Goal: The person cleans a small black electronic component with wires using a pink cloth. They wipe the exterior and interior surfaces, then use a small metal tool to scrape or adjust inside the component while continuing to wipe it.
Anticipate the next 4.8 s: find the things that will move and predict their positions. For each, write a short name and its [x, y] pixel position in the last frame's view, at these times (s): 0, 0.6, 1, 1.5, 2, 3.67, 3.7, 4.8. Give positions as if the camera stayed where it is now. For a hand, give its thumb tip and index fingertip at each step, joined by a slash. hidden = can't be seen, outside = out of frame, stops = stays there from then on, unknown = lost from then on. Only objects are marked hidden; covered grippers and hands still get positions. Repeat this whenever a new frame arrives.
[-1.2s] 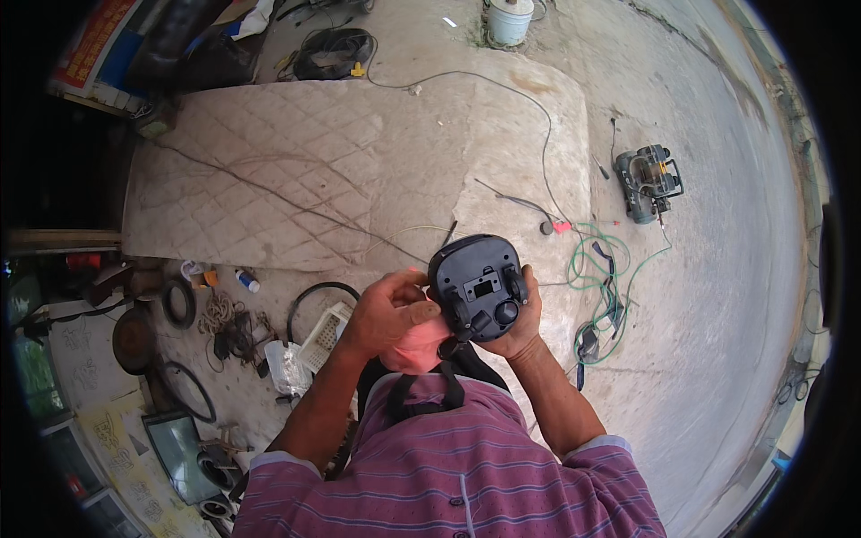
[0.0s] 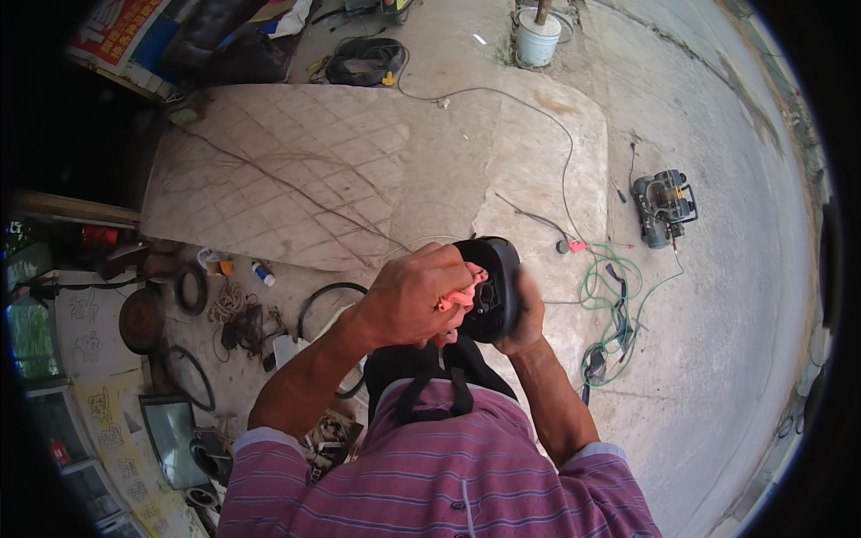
black and silver electronic housing: [490, 288] [502, 276] [514, 255] [493, 251] [485, 268] [394, 269] [382, 254] [210, 202]
pink cloth: [456, 304] [407, 235] [427, 247] [426, 289] [458, 246] [316, 235] [304, 229] [220, 266]
left hand: [466, 298]/[471, 283] [393, 223]/[383, 198] [422, 244]/[421, 218] [424, 305]/[431, 283] [449, 238]/[455, 212] [320, 241]/[318, 224] [307, 237]/[305, 220] [212, 204]/[202, 218]
right hand: [529, 269]/[474, 259] [562, 262]/[500, 236] [583, 234]/[502, 206] [550, 230]/[492, 215] [461, 283]/[487, 221] [414, 220]/[372, 244] [402, 206]/[361, 234] [208, 170]/[217, 186]

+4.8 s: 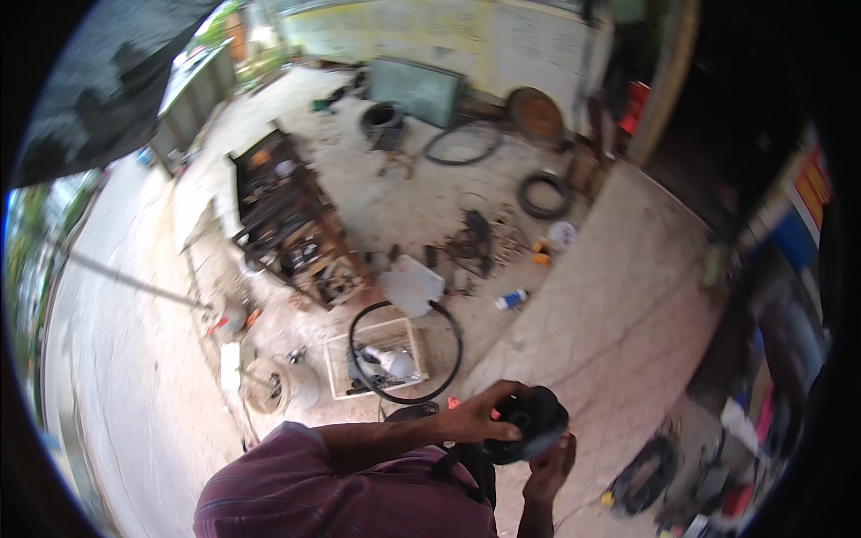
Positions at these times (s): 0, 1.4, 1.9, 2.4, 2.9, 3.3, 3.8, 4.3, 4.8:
black and silver electronic housing: [527, 424] [389, 327] [418, 319] [382, 365] [388, 367] [394, 369] [374, 378] [381, 369] [419, 333]
pink cloth: [455, 402] [456, 365] [386, 348] [376, 346] [390, 352] [444, 355] [466, 378] [435, 347] [443, 382]
left hand: [516, 435]/[530, 391] [376, 326]/[416, 328] [400, 355]/[413, 334] [398, 378]/[420, 342] [413, 387]/[425, 380] [366, 337]/[428, 345] [386, 364]/[416, 357] [415, 401]/[430, 371] [355, 319]/[416, 310]
right hand: [564, 437]/[550, 423] [478, 381]/[484, 350] [378, 402]/[372, 376] [392, 372]/[380, 348] [379, 382]/[372, 362] [458, 361]/[454, 346] [476, 382]/[483, 368] [435, 389]/[430, 369] [469, 343]/[460, 329]

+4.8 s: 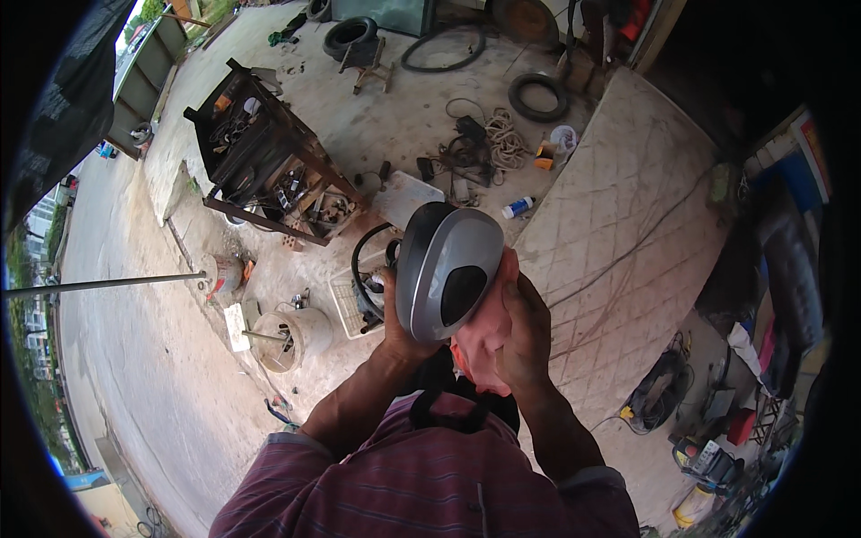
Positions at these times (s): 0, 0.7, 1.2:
black and silver electronic housing: [447, 272] [457, 247] [517, 309]
pink cloth: [487, 330] [470, 350] [484, 393]
left hand: [367, 268]/[438, 242] [411, 241]/[449, 234] [514, 351]/[495, 278]
right hand: [514, 281]/[496, 261] [485, 353]/[484, 337] [499, 361]/[499, 338]

